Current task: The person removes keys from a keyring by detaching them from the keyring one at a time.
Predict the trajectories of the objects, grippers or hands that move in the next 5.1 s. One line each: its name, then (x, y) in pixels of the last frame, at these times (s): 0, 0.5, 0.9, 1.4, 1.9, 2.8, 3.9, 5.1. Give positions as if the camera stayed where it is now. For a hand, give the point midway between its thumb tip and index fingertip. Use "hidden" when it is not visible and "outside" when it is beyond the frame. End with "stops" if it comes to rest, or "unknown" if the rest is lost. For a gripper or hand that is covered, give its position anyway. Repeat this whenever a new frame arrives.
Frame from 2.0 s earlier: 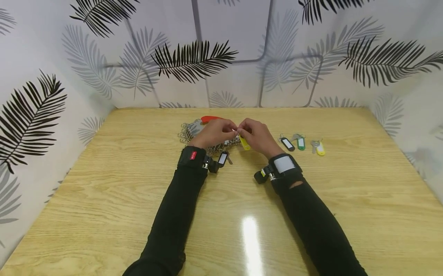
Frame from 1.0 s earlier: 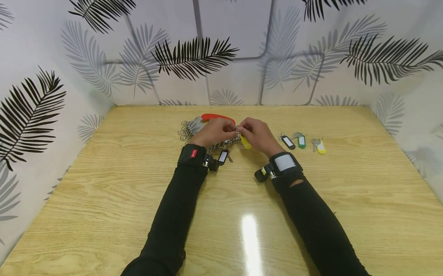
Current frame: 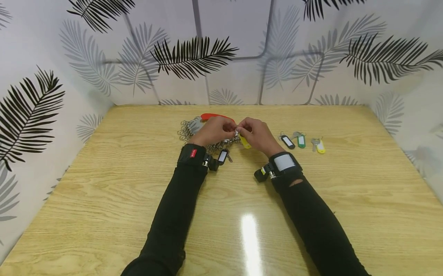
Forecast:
key with yellow tag: (244, 141) (242, 140) (242, 141) (242, 140) (242, 141) (243, 141) (243, 140) (269, 140)
right hand: (237, 130) (238, 130) (237, 130) (238, 130) (238, 129) (239, 129) (238, 129) (271, 132)

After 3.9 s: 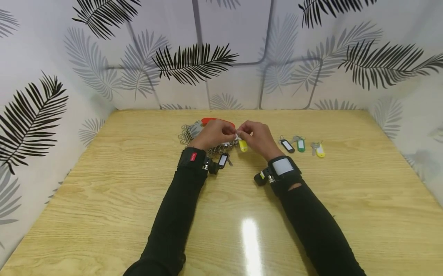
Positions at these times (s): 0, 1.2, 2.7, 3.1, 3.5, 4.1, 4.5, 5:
key with yellow tag: (243, 144) (268, 144) (269, 144) (269, 144) (269, 144) hidden hidden hidden
key with black tag: (224, 159) (224, 159) (223, 160) (229, 160) (240, 151) (239, 140) (242, 142) (244, 142)
left hand: (237, 137) (236, 135) (221, 123) (223, 124) (228, 127) (235, 138) stops
right hand: (238, 133) (271, 136) (227, 151) (231, 151) (236, 141) (234, 133) stops

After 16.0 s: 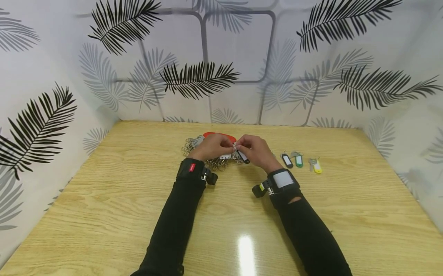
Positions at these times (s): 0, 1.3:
key with black tag: (242, 156) (258, 157)
right hand: (236, 146) (256, 146)

